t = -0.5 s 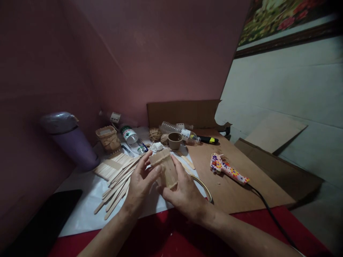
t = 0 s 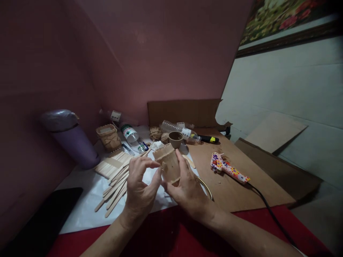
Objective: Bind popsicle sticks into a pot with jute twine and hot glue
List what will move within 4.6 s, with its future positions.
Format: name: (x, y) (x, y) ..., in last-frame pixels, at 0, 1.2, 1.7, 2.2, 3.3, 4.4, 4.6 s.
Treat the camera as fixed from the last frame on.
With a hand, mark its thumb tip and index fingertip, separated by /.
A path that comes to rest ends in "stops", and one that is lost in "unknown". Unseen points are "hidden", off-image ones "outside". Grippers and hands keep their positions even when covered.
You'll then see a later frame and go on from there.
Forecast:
popsicle stick pot with twine bands and leaf decoration: (168, 165) (166, 166) (166, 167) hidden (179, 152) (165, 166) (165, 166)
left hand: (159, 167)/(159, 167) (159, 167)/(158, 173) (159, 167)/(158, 172) (156, 172)/(157, 177) (144, 158)/(141, 156) (169, 168)/(168, 155) (167, 167)/(167, 156)

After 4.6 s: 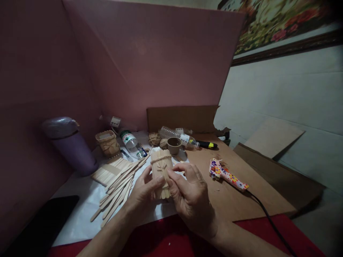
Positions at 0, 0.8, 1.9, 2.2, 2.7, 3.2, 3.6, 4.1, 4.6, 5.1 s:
left hand: (165, 175)/(165, 163) (169, 181)/(161, 162) (167, 178)/(161, 163) (169, 181)/(160, 161) (167, 177)/(159, 161) (163, 173)/(162, 162) (163, 175)/(164, 160) (161, 171)/(163, 162) (156, 168)/(158, 160) (164, 176)/(165, 165)
right hand: (171, 180)/(165, 172) (177, 173)/(175, 177) (174, 173)/(172, 172) (176, 174)/(175, 178) (205, 181)/(202, 184) (184, 172)/(182, 179) (158, 189)/(165, 162) (159, 188)/(162, 166) (158, 192)/(159, 172) (165, 177)/(163, 166)

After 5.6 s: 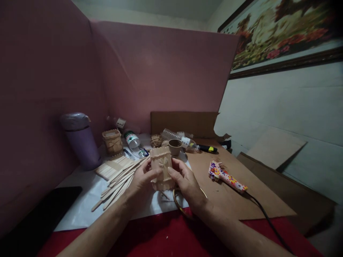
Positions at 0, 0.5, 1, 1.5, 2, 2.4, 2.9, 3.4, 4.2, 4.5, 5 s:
left hand: (165, 169)/(162, 158) (166, 172)/(165, 159) (166, 172)/(165, 158) (166, 171)/(166, 158) (166, 171)/(166, 159) (167, 172)/(165, 160) (165, 172)/(162, 160) (165, 170)/(164, 160) (169, 173)/(167, 163) stops
right hand: (168, 168)/(166, 160) (168, 170)/(168, 161) (167, 171)/(169, 160) (167, 172)/(169, 162) (167, 172)/(168, 162) (166, 174)/(167, 163) (166, 174)/(167, 163) (166, 173)/(168, 163) (168, 170)/(167, 163) stops

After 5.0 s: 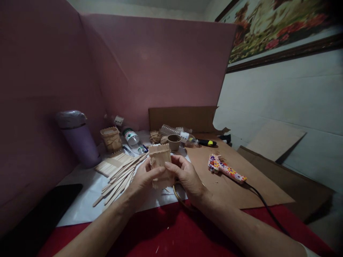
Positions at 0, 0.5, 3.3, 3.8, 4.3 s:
popsicle stick pot with twine bands and leaf decoration: (161, 166) (163, 168) (166, 158) stops
darker twine-wrapped popsicle stick pot: (111, 139) (111, 139) (119, 141) stops
left hand: (166, 167)/(165, 157) (172, 170)/(166, 159) (116, 136)/(120, 133) (120, 133)/(119, 132) (119, 130)/(117, 130)
right hand: (166, 162)/(166, 158) (165, 162)/(165, 157) (161, 172)/(163, 159) stops

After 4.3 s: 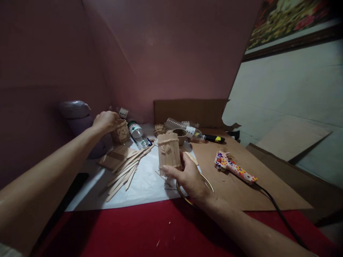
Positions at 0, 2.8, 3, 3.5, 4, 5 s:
darker twine-wrapped popsicle stick pot: (120, 132) hidden (118, 127) (117, 132) (116, 132) (113, 131)

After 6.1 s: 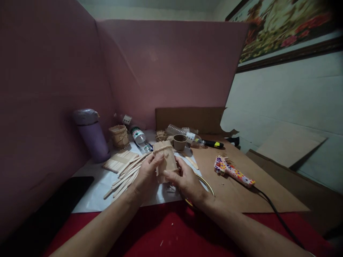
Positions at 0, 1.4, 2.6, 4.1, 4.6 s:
popsicle stick pot with twine bands and leaf decoration: (166, 161) (146, 154) (157, 162) stops
thin cut wooden stick: hidden (160, 178) (171, 161) (162, 167) (143, 150)
left hand: (166, 153)/(169, 153) (148, 146)/(148, 149) (161, 153)/(152, 151) (162, 152)/(157, 152) (146, 144)/(144, 148)
right hand: (163, 171)/(165, 157) (167, 180)/(165, 176) (171, 164)/(173, 173) (171, 166)/(173, 179) (176, 153)/(174, 156)

